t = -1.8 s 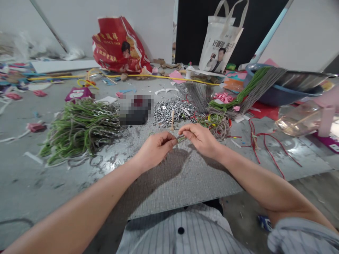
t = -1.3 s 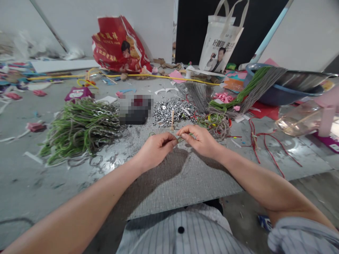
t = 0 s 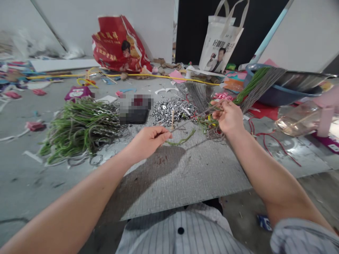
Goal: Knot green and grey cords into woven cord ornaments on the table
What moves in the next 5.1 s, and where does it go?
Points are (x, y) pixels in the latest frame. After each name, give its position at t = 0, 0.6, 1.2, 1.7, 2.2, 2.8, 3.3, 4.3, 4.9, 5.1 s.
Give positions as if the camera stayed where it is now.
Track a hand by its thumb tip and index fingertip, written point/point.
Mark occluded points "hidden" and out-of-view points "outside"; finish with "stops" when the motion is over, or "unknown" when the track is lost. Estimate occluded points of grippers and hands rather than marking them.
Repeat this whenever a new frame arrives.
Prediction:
grey cord: (190, 121) (178, 126) (179, 130) stops
thin silver wire: hidden hidden hidden hidden hidden hidden (206, 108) (171, 98) (190, 114) (198, 105)
left hand: (170, 135)/(168, 142) (154, 126)/(148, 132) (155, 129)/(155, 126) (158, 131)/(158, 128) (159, 132)/(159, 130) (161, 133)/(161, 132) (164, 134)/(163, 134) (176, 138)/(179, 140) (181, 152)/(179, 159) (183, 155)/(180, 160)
right hand: (222, 99)/(220, 103) (204, 119)/(203, 123) (200, 116)/(199, 115) (205, 113)/(200, 111) (207, 113)/(204, 113) (213, 111)/(211, 108) (207, 109)/(208, 108) (174, 151)/(176, 149) (180, 138)/(181, 140) (184, 134)/(185, 137)

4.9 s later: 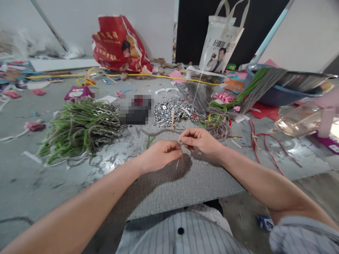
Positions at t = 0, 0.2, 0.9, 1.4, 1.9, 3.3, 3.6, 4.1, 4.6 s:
thin silver wire: (191, 114) (198, 105) (183, 131) (178, 134) (175, 137) (198, 114) (198, 112) (180, 130) (175, 139)
left hand: (181, 153)/(180, 160) (184, 156)/(180, 161) (174, 148)/(177, 148) (166, 132)/(172, 124) (175, 140)/(179, 132) (182, 159)/(183, 165) (183, 159)/(188, 157) (164, 128)/(167, 112) (174, 138)/(177, 126)
right hand: (180, 139)/(181, 141) (184, 135)/(185, 138) (197, 122)/(197, 126) (184, 138)/(182, 138) (179, 150)/(173, 151) (180, 139)/(183, 142) (184, 135)/(186, 137) (189, 128)/(190, 130) (182, 145)/(179, 147)

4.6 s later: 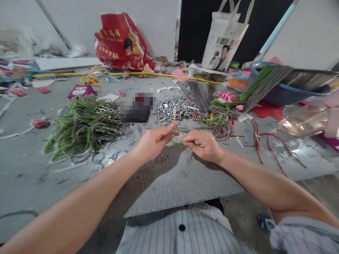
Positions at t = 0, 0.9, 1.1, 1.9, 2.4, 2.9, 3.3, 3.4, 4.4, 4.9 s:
green cord: (178, 142) (181, 142) (186, 142) (178, 142) (183, 141) (181, 143) stops
thin silver wire: (177, 137) (185, 139) (182, 131) hidden hidden hidden hidden hidden hidden hidden
left hand: (176, 137)/(179, 124) (184, 154)/(188, 154) (177, 141)/(184, 131) (176, 142)/(183, 131) (182, 150)/(184, 153) (186, 149)/(182, 152) (188, 147)/(186, 149) (188, 146)/(187, 150) (185, 145)/(180, 154) (184, 144)/(180, 153)
right hand: (184, 143)/(181, 146) (190, 127)/(192, 129) (188, 127)/(191, 129) (179, 144)/(182, 146) (178, 144)/(178, 141) (181, 141)/(184, 144) (185, 138)/(185, 142) (186, 138)/(185, 142) (184, 139)/(185, 147) (182, 138)/(185, 147)

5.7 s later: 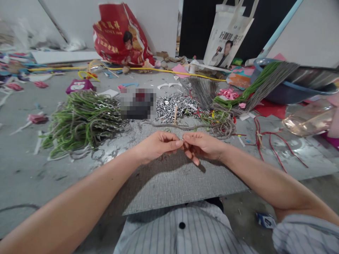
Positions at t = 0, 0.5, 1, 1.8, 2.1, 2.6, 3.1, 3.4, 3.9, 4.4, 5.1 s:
left hand: (185, 145)/(181, 152) (181, 144)/(176, 151) (184, 146)/(179, 151) (187, 147)/(178, 153) (187, 147)/(179, 152) (183, 139)/(175, 145) (180, 134)/(180, 140) (184, 140)/(179, 149) (184, 138)/(178, 148) (186, 139)/(177, 150) (182, 135)/(177, 147)
right hand: (184, 137)/(188, 148) (181, 136)/(186, 146) (181, 136)/(184, 146) (182, 139)/(187, 150) (182, 140)/(189, 149) (181, 137)/(186, 143) (187, 132)/(185, 138) (184, 133)/(184, 142) (183, 136)/(187, 143) (183, 137)/(190, 146) (183, 134)/(183, 144)

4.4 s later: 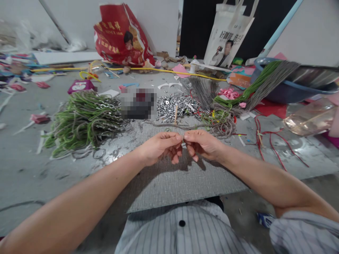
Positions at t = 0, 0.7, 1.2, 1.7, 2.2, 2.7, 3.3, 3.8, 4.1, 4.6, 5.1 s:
left hand: (186, 138)/(177, 149) (182, 135)/(177, 146) (182, 133)/(181, 145) (182, 133)/(182, 146) (185, 136)/(178, 149) (183, 137)/(178, 146) (175, 146)/(173, 149) (171, 151)/(169, 155) (172, 151)/(171, 154) (178, 133)/(177, 142) (178, 138)/(175, 146)
right hand: (183, 136)/(190, 146) (183, 134)/(183, 143) (184, 133)/(187, 142) (183, 133)/(188, 142) (184, 133)/(188, 143) (183, 134)/(186, 143) (179, 145)/(182, 147) (180, 147)/(183, 150) (181, 148)/(183, 149) (186, 138)/(181, 138) (180, 138)/(184, 143)

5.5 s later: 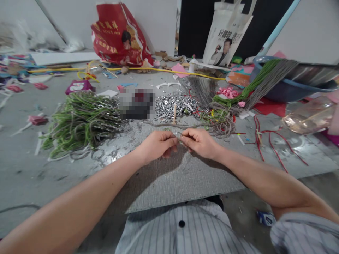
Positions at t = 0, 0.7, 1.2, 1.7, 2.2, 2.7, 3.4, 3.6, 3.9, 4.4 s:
green cord: (179, 139) (179, 142) (180, 141) (180, 137) (178, 141) (178, 142) (178, 142) (179, 140) (180, 139) (180, 149)
left hand: (177, 140)/(174, 149) (173, 144)/(170, 146) (173, 144)/(171, 148) (179, 135)/(177, 142) (176, 144)/(172, 148) (173, 144)/(169, 148) (173, 145)/(170, 150) (175, 141)/(172, 144) (165, 135)/(172, 135) (168, 147)/(172, 154)
right hand: (179, 138)/(183, 144) (182, 143)/(185, 148) (183, 144)/(187, 148) (179, 136)/(185, 141) (179, 143)/(182, 144) (179, 143)/(181, 144) (180, 144)/(182, 146) (180, 138)/(183, 141) (183, 129)/(186, 133) (187, 127)/(185, 128)

